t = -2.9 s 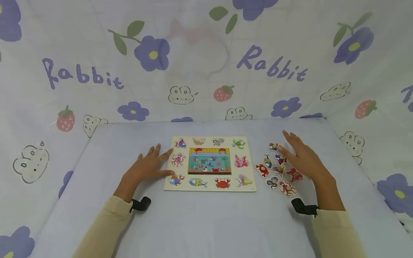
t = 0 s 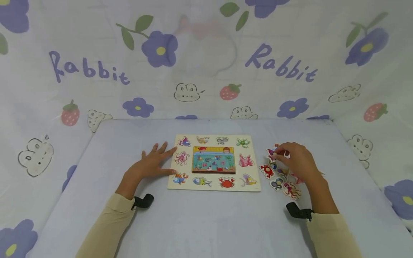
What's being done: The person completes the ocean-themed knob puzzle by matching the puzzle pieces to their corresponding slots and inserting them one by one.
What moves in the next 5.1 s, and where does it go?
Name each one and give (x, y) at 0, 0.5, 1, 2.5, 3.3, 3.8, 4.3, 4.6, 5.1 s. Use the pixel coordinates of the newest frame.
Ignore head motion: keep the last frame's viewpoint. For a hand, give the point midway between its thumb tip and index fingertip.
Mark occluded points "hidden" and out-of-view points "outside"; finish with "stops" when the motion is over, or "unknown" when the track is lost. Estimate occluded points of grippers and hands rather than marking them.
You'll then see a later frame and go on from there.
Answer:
purple and pink angelfish puzzle piece: (272, 153) (250, 149) (228, 142) (184, 143) stops
right hand: (271, 153) (250, 150) (230, 143) (191, 141) (189, 142) (191, 140) (214, 135) (232, 136) (257, 139)

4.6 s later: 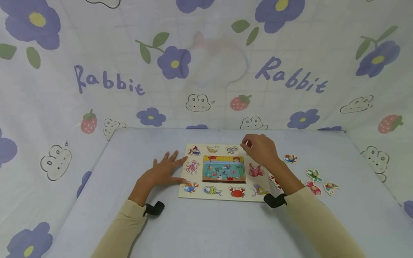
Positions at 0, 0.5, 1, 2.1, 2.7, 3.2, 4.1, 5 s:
blue and orange fish puzzle piece: (290, 158) (291, 158) (291, 158) (290, 158) (290, 157) (289, 157) (259, 156) (231, 168)
right hand: (242, 144) (266, 148) (285, 152) (285, 156) (285, 156) (285, 156) (259, 155) (231, 165)

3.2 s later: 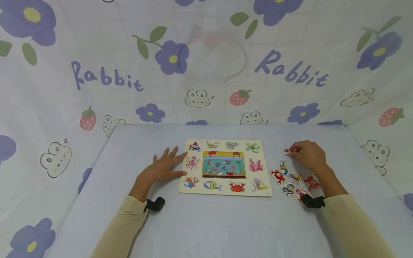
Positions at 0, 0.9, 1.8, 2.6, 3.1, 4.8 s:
blue and orange fish puzzle piece: (289, 153) (259, 152) (230, 163) (207, 179) (196, 181) (189, 183)
right hand: (285, 151) (259, 150) (231, 161) (209, 174) (200, 176) (192, 178)

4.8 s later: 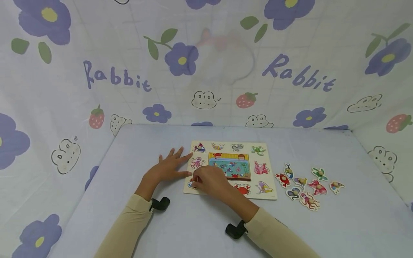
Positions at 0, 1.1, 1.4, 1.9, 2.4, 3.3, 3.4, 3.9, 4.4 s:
right hand: (197, 179) (202, 175) (214, 168) (241, 163) (266, 162) (285, 167) stops

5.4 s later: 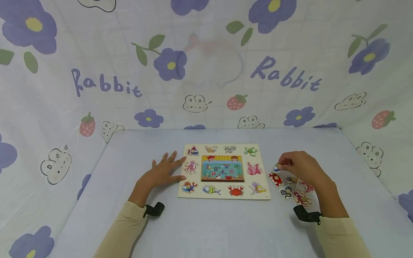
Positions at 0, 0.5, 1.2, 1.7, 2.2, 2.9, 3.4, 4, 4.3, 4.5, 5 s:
blue and yellow striped fish puzzle piece: (278, 168) (269, 167) (254, 169) (240, 177) (224, 182) (209, 189) stops
right hand: (275, 164) (268, 165) (256, 168) (243, 175) (229, 180) (214, 184) (212, 185) (212, 185) (212, 186) (215, 185) (237, 176)

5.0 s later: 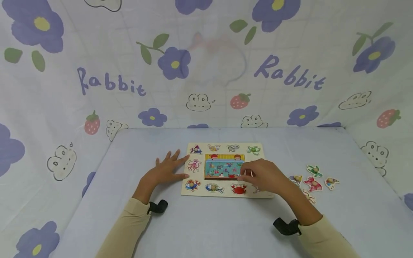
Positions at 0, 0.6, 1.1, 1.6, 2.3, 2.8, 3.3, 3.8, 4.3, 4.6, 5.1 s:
red crab puzzle piece: (279, 178) (279, 178) (279, 178) (279, 177) (278, 175) (273, 172) (260, 177) (248, 183) (238, 187) stops
right hand: (240, 175) (262, 170) (268, 170) (274, 173) (274, 170) (270, 167) (260, 172) (249, 178) (240, 181) stops

